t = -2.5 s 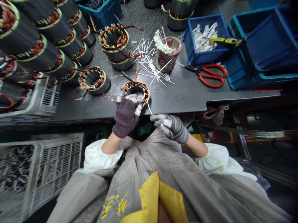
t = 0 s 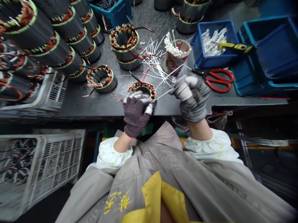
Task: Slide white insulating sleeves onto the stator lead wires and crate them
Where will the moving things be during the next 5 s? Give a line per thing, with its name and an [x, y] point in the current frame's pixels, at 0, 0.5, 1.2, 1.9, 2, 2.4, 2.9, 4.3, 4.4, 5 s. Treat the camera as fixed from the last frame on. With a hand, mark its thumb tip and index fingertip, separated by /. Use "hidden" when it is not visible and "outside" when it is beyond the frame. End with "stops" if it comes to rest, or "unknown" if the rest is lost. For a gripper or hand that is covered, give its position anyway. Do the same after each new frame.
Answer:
copper-wound stator: [142, 95] [140, 95] [138, 98] [138, 97] [136, 99] [138, 94] stops
white plastic tie: [165, 84] [167, 71] [151, 66] [135, 62] [135, 63] [138, 61] [138, 60] [139, 59] stops
white plastic tie: hidden hidden hidden hidden [184, 51] [158, 105] [152, 108] [145, 102] [144, 98] [149, 103]
left hand: [150, 106]/[150, 102] [151, 106]/[149, 104] [135, 112]/[142, 107] [144, 109]/[146, 102] [144, 108]/[147, 101] [140, 105]/[143, 99] [142, 104]/[144, 99] [141, 104]/[143, 96] [141, 101]/[140, 91] [144, 101]/[145, 96]

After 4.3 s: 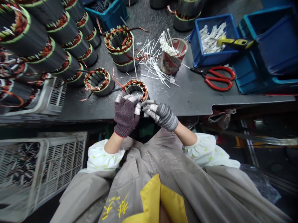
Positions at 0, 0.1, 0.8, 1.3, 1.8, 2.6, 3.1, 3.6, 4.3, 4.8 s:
copper-wound stator: [135, 93] [135, 93] [135, 93] [134, 93] [134, 92] [147, 99] [144, 95] [143, 94] [140, 95] [139, 95]
red-handled scissors: [215, 76] [215, 76] [215, 76] [215, 76] [215, 76] [215, 76] [206, 75] [201, 99] [166, 97] [167, 106]
white plastic tie: [134, 59] [134, 59] [136, 59] [137, 59] [138, 60] [167, 69] [169, 85] [164, 83] [197, 77] [197, 77]
white plastic tie: [142, 103] [141, 99] [146, 104] [147, 103] [143, 103] [179, 77] [157, 84] [140, 89] [138, 91] [140, 94]
left hand: [138, 105]/[140, 97] [138, 102]/[136, 92] [141, 102]/[142, 97] [143, 106]/[144, 100] [140, 105]/[142, 99] [152, 114]/[151, 112] [142, 105]/[142, 103] [143, 103]/[141, 103] [141, 104]/[141, 104] [130, 100]/[134, 95]
right hand: [145, 111]/[140, 110] [147, 113]/[141, 111] [147, 101]/[150, 101] [143, 103]/[145, 104] [143, 104]/[146, 108] [151, 94]/[150, 97] [205, 83]/[217, 78] [192, 103]/[194, 92] [158, 100]/[168, 92] [162, 114]/[168, 102]

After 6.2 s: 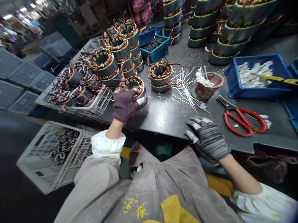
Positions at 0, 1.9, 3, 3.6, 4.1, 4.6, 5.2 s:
copper-wound stator: [133, 90] [174, 114] [174, 113] stops
white plastic tie: hidden hidden [198, 106] [181, 117] [181, 121] [192, 120] [181, 129]
left hand: [144, 99]/[139, 93] [152, 106]/[159, 105] [174, 124]/[177, 119] [176, 119]/[176, 110] [178, 123]/[181, 118] [180, 123]/[181, 117] [172, 124]/[173, 120]
right hand: [187, 130]/[187, 122] [172, 125]/[171, 120] [215, 110]/[212, 108] [190, 130]/[183, 128] [183, 122]/[180, 122] [198, 118]/[192, 121] [186, 120]/[180, 123]

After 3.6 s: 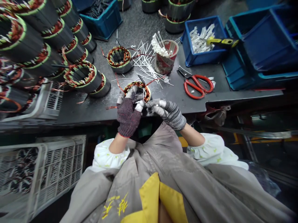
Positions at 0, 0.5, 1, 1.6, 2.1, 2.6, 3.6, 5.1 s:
copper-wound stator: [137, 95] [136, 94] [137, 95] [136, 94] [144, 99] [142, 102] [133, 99] [132, 97]
white plastic tie: [144, 97] [145, 102] [153, 98] [148, 109] [153, 97] [159, 85] hidden hidden
white plastic tie: hidden hidden hidden hidden hidden hidden [161, 41] [139, 100]
left hand: [141, 101]/[138, 91] [143, 105]/[145, 99] [145, 103]/[146, 98] [139, 107]/[140, 103] [145, 114]/[149, 108] [143, 111]/[146, 109] [137, 110]/[141, 105] [136, 103]/[135, 93]
right hand: [152, 108]/[148, 108] [145, 102]/[146, 103] [155, 93]/[154, 99] [147, 99]/[145, 104] unknown

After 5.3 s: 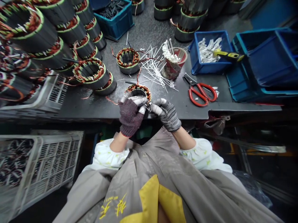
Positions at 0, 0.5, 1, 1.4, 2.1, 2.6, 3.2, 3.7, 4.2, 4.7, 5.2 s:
white plastic tie: [147, 108] [147, 104] [158, 115] [146, 98] [156, 93] [163, 88] [163, 87] [161, 83] [138, 60] [136, 62] [135, 63]
white plastic tie: hidden hidden hidden hidden hidden hidden hidden [189, 58] [148, 113] [143, 105] [150, 114]
left hand: [144, 105]/[146, 101] [144, 109]/[147, 103] [145, 107]/[147, 102] [146, 107]/[144, 106] [130, 111]/[136, 106] [137, 111]/[142, 105] [132, 111]/[140, 104] [139, 109]/[141, 103] [138, 107]/[142, 101] [138, 105]/[138, 91] [140, 105]/[139, 95]
right hand: [149, 106]/[150, 106] [147, 106]/[147, 107] [178, 85]/[166, 93] [135, 104]/[143, 107] [141, 102]/[142, 104] [165, 83]/[165, 81] [181, 56]/[182, 57] [209, 48]/[207, 48] [157, 127]/[152, 128] [146, 116]/[142, 116] [145, 110]/[145, 112]

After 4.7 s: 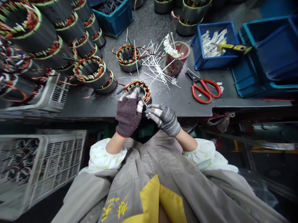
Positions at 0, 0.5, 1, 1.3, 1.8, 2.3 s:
white plastic tie: [144, 103] [152, 112] [151, 109] [145, 106] [146, 106] [145, 103]
left hand: [140, 103]/[139, 89] [141, 103]/[140, 93] [140, 101]/[135, 90] [141, 100]/[138, 91] [141, 100]/[143, 95] [142, 105]/[144, 98]
right hand: [148, 114]/[143, 114] [146, 108]/[147, 110] [145, 107]/[145, 106] [148, 115]/[144, 113] [147, 107]/[146, 103] [143, 104]/[146, 104]

